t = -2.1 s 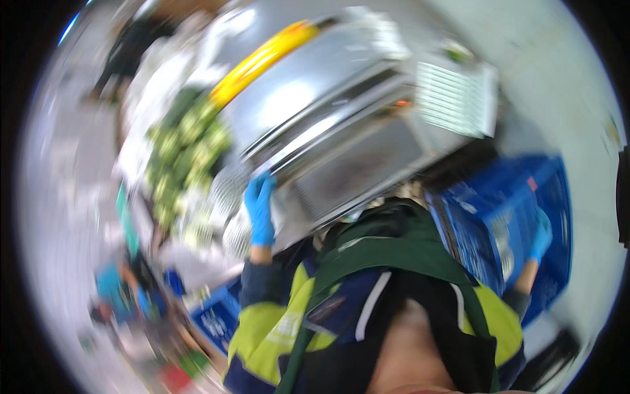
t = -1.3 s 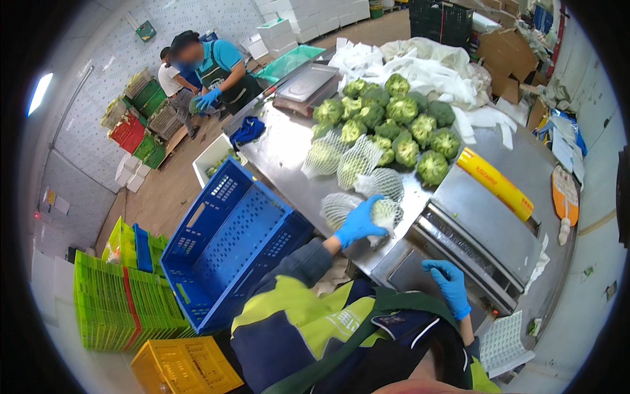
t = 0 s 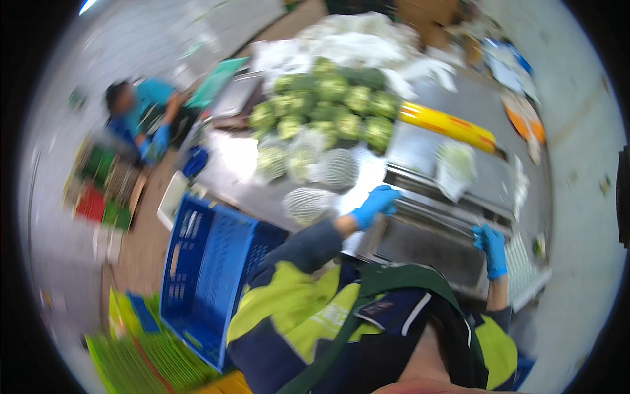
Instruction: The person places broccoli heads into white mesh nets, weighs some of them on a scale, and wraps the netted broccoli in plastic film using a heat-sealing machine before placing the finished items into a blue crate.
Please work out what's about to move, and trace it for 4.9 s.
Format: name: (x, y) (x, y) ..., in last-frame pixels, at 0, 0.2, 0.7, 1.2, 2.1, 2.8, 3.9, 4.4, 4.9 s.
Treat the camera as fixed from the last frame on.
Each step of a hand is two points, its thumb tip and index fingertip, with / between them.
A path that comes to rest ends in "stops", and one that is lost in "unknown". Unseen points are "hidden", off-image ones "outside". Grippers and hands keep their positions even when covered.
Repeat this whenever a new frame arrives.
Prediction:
broccoli in white mesh net: (455, 167) (455, 167) (446, 157) (419, 250) (420, 251) (425, 297) (394, 243) (501, 392) outside
clear plastic film sheet: (435, 217) (445, 221) (446, 159) (423, 242) (419, 250) (425, 297) (395, 243) (500, 392) outside
left hand: (399, 194)/(399, 199) (374, 199)/(383, 202) (441, 167)/(442, 147) (415, 234)/(422, 244) (401, 246)/(405, 245) (408, 298)/(418, 281) (376, 225)/(384, 219) (431, 265)/(432, 269) (434, 282)/(433, 285)
right hand: (486, 225)/(476, 230) (510, 240)/(496, 247) (450, 178)/(464, 157) (440, 267)/(436, 269) (440, 265)/(442, 255) (415, 268)/(405, 256) (422, 244)/(405, 229) outside outside

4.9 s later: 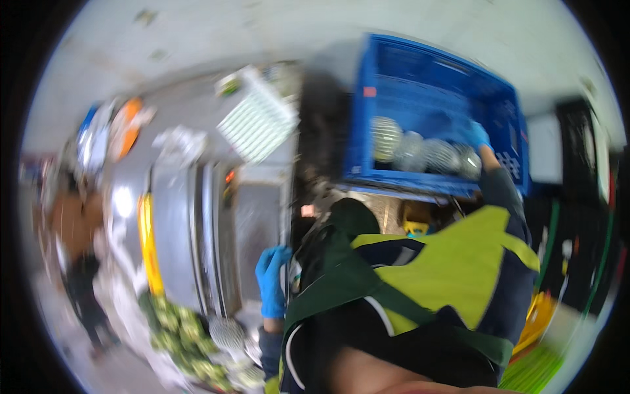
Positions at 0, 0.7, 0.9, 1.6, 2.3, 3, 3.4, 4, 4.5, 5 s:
broccoli in white mesh net: (467, 162) hidden hidden hidden hidden hidden hidden hidden hidden (442, 194)
broccoli in white mesh net: hidden (258, 344) (262, 367) (233, 257) (174, 255) (174, 255) (166, 252) (259, 264) (270, 263) (296, 315)
clear plastic film sheet: (467, 162) hidden hidden hidden hidden hidden hidden hidden hidden (442, 194)
clear plastic film sheet: hidden hidden hidden hidden hidden hidden (167, 251) (249, 259) (267, 259) (293, 309)
left hand: (282, 254)/(287, 251) (263, 337)/(248, 350) (259, 361)/(253, 366) (229, 283)/(233, 273) (202, 300)/(196, 297) (172, 317)/(157, 309) (181, 254)/(161, 260) (243, 282)/(259, 260) (265, 298)/(271, 303) (294, 306)/(298, 288)
right hand: (458, 129)/(467, 125) (287, 243)/(270, 245) (282, 269)/(268, 276) (218, 249)/(214, 246) (195, 211)/(188, 204) (135, 185)/(126, 197) (176, 242)/(159, 239) (265, 241)/(274, 243) (262, 224)/(265, 224) (315, 305)/(308, 306)

